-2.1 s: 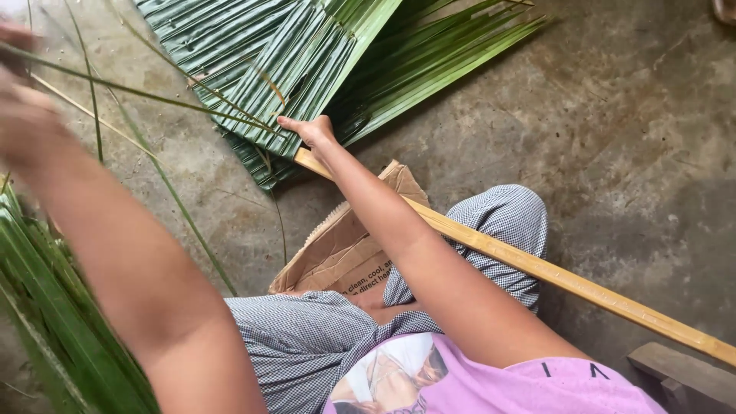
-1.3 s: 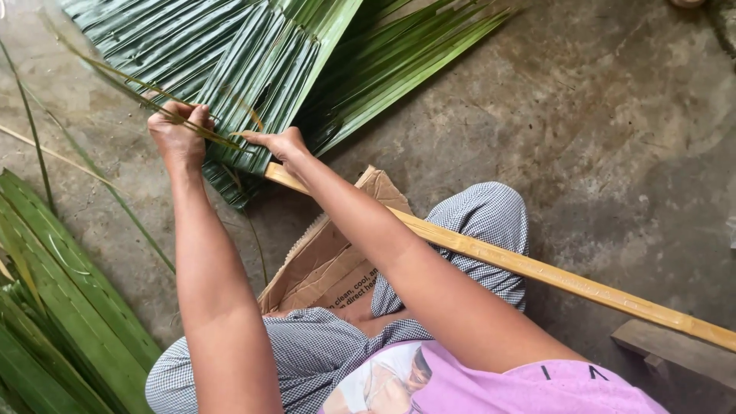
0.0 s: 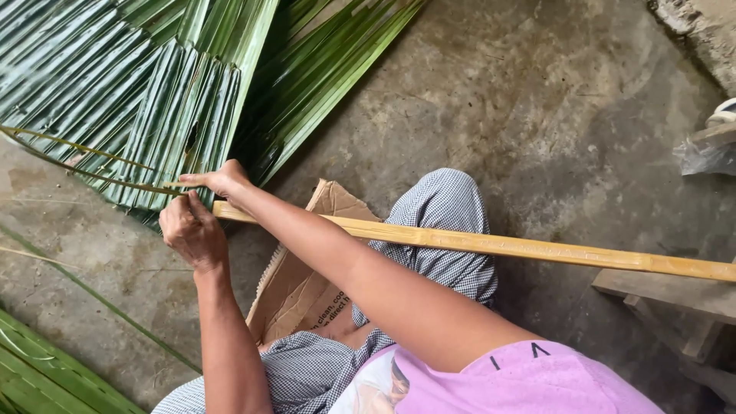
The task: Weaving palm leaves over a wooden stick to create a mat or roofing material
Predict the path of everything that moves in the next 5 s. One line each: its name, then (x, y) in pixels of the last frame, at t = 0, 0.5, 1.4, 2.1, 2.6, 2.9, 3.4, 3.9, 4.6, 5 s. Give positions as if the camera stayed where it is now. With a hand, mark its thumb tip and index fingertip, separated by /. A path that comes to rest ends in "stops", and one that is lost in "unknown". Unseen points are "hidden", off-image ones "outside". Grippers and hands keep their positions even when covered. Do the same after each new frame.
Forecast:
wooden stick with woven palm panel: (229, 210) (230, 214) (235, 211) (239, 211) (238, 210) (259, 212) (258, 217) (230, 209) (241, 211) (203, 235)
thin stitching strip: (86, 173) (69, 199) (93, 153) (91, 154) (100, 183) (110, 197) (171, 183) (190, 167) (151, 172) (216, 178)
left hand: (190, 190)/(193, 200) (111, 190)/(127, 211) (206, 197)/(197, 197) (206, 187)/(207, 202) (174, 193)/(178, 180) (214, 201)/(199, 182) (195, 196)/(200, 188) (267, 213)/(256, 182) (204, 199)/(216, 190) (260, 211)/(273, 204)
right hand: (175, 181)/(209, 180) (182, 186)/(203, 191) (184, 185)/(211, 184) (176, 182)/(207, 184) (185, 180)/(213, 177) (188, 186)/(213, 183) (178, 186)/(208, 193) (182, 184)/(211, 183) (191, 189)/(196, 186) (225, 209)/(160, 205)

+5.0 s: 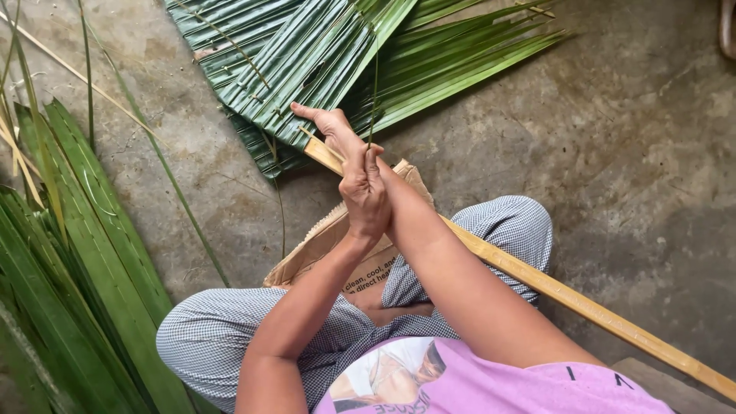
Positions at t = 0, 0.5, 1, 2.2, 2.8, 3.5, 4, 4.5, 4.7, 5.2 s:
wooden stick with woven palm panel: (320, 152) (320, 150) (319, 152) (304, 149) stops
thin stitching strip: (375, 103) (392, 105) (389, 106) (337, 128) stops
long green palm leaf: hidden hidden hidden (103, 264) (106, 259) (151, 264) (195, 234) (195, 249) (200, 246) (205, 255)
left hand: (373, 153)/(386, 152) (389, 161)/(401, 164) (389, 160)/(401, 158) (132, 197)/(135, 193) (124, 230)/(124, 230) (157, 247)/(169, 234) (243, 202)/(251, 193) (140, 207)/(133, 201) (116, 231)/(90, 229) (103, 230)/(109, 226)
right hand: (369, 135)/(297, 109) (343, 127)/(307, 114) (314, 114)/(300, 102) (395, 133)/(394, 129) (331, 207)/(323, 205) (340, 216)/(331, 208) (315, 207)/(303, 195) (324, 175)/(312, 182) (325, 177)/(314, 186) (323, 177)/(311, 165)

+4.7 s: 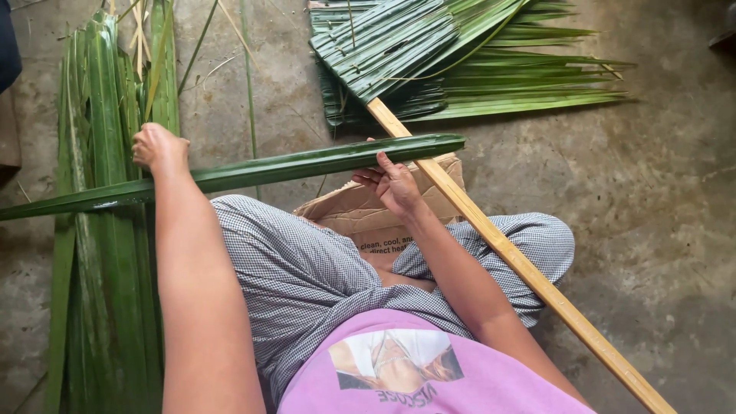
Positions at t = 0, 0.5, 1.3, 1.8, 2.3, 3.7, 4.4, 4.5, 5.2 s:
long green palm leaf: (253, 173) (253, 183) (257, 170) (248, 172) (244, 185) (301, 164) (280, 173) stops
long green palm leaf: (161, 173) (158, 174) (161, 148) (181, 151) (202, 153) (267, 133) (276, 156) stops
left hand: (174, 143)/(153, 133) (165, 137)/(171, 135) (156, 115)/(146, 142) (192, 135)/(188, 128) (235, 142)/(231, 133) (346, 100)/(354, 85) (367, 114)/(374, 101) stops
right hand: (381, 151)/(368, 156) (379, 152)/(371, 139) (369, 131)/(358, 130) (360, 131)/(350, 122) (347, 148)/(338, 148) (395, 127)/(394, 107) (389, 128)/(384, 120) (390, 127)/(384, 122) (394, 121)/(384, 124)

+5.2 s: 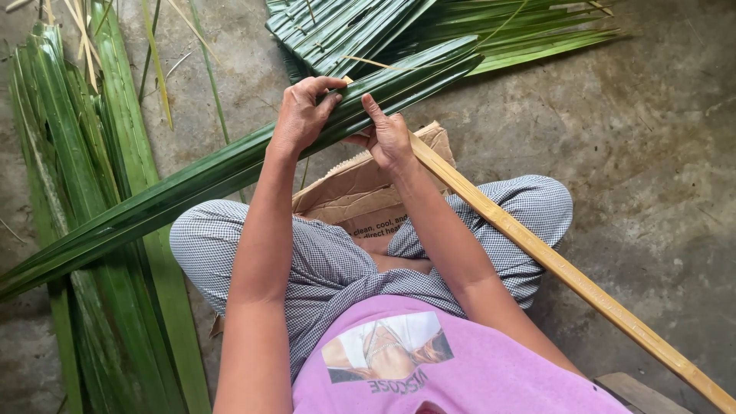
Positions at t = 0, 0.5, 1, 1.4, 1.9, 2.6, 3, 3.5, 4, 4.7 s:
wooden stick with woven palm panel: (352, 84) (352, 84) (352, 84) (352, 84) (352, 84) (377, 116) (378, 116) (377, 117) (377, 120) (384, 111)
long green palm leaf: (253, 169) (260, 154) (295, 165) (296, 165) (296, 166) (295, 172) (288, 182) (293, 181) (303, 172) (307, 161)
long green palm leaf: (247, 153) (254, 140) (285, 155) (287, 155) (287, 156) (286, 163) (280, 170) (283, 175) (294, 165) (298, 153)
left hand: (337, 99)/(343, 85) (358, 105)/(335, 72) (356, 127)/(340, 96) (357, 124)/(342, 88) (358, 124)/(339, 90) (358, 125)/(338, 93) (331, 103)/(330, 108) (339, 117)/(337, 129) (366, 72)/(353, 97) (356, 58)/(355, 77)
right hand: (367, 98)/(357, 102) (379, 62)/(372, 64) (387, 54)/(382, 57) (383, 56)/(379, 58) (378, 59)/(374, 61) (365, 70)/(365, 71) (366, 70)/(367, 73) (365, 73)/(366, 73) (356, 74)/(371, 76) (369, 55)/(374, 69)

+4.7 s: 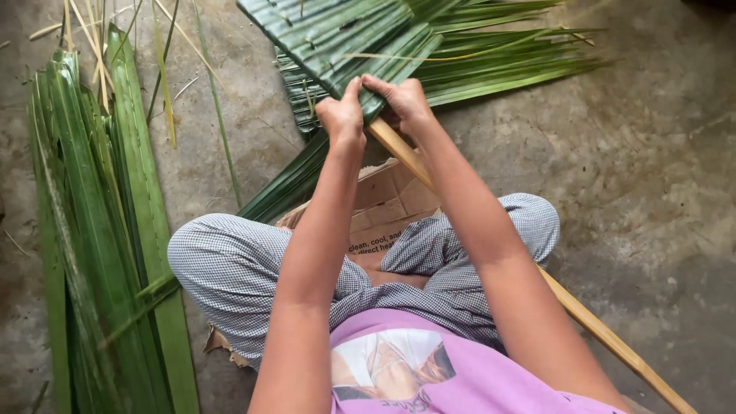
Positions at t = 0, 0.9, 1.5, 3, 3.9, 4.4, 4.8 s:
long green palm leaf: (308, 178) (437, 60) (448, 55) (455, 89) (448, 79) (446, 79) (440, 68)
long green palm leaf: (299, 170) (420, 48) (434, 43) (446, 78) (439, 70) (437, 69) (431, 58)
left hand: (355, 82)/(355, 100) (356, 68)/(353, 77) (352, 99)/(348, 106) (333, 106)/(345, 101) (342, 135)/(391, 124) (341, 138)/(388, 134) (341, 136)/(383, 141)
right hand: (368, 79)/(373, 92) (458, 18)/(437, 19) (412, 46)/(401, 66) (419, 81)/(418, 86) (414, 74)/(412, 85) (411, 76)/(410, 86) (407, 70)/(407, 77)

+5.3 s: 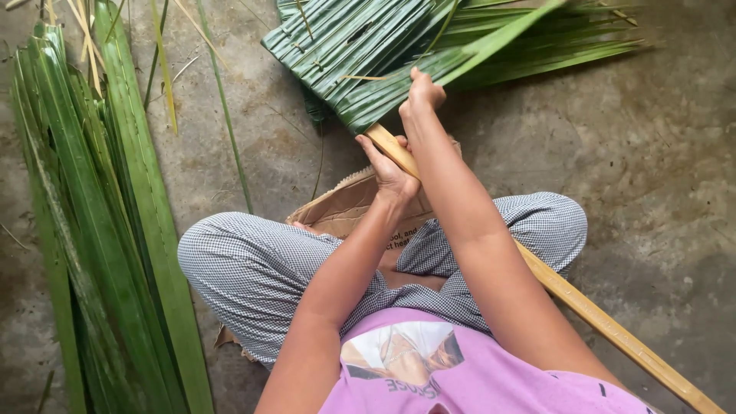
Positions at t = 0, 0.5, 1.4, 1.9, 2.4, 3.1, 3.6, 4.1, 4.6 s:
long green palm leaf: (458, 67) (450, 58) (454, 61) (459, 62) (459, 61) (458, 62) (457, 59) (451, 56) (453, 52)
long green palm leaf: (449, 58) (441, 49) (443, 52) (450, 52) (449, 51) (449, 52) (448, 50) (442, 47) (442, 43)
left hand: (350, 142)/(397, 146) (350, 142)/(394, 146) (351, 140)/(390, 131) (345, 136)/(392, 127) (346, 139)/(391, 123) (346, 138)/(390, 124) (347, 138)/(391, 127) (344, 138)/(389, 130) (345, 139)/(389, 133)
right hand: (419, 72)/(420, 77) (415, 64)/(414, 69) (418, 64)/(417, 69) (418, 64)/(416, 71) (415, 65)/(416, 72) (419, 65)/(418, 71) (418, 64)/(416, 70) (413, 60)/(413, 67) (411, 57)/(409, 66)

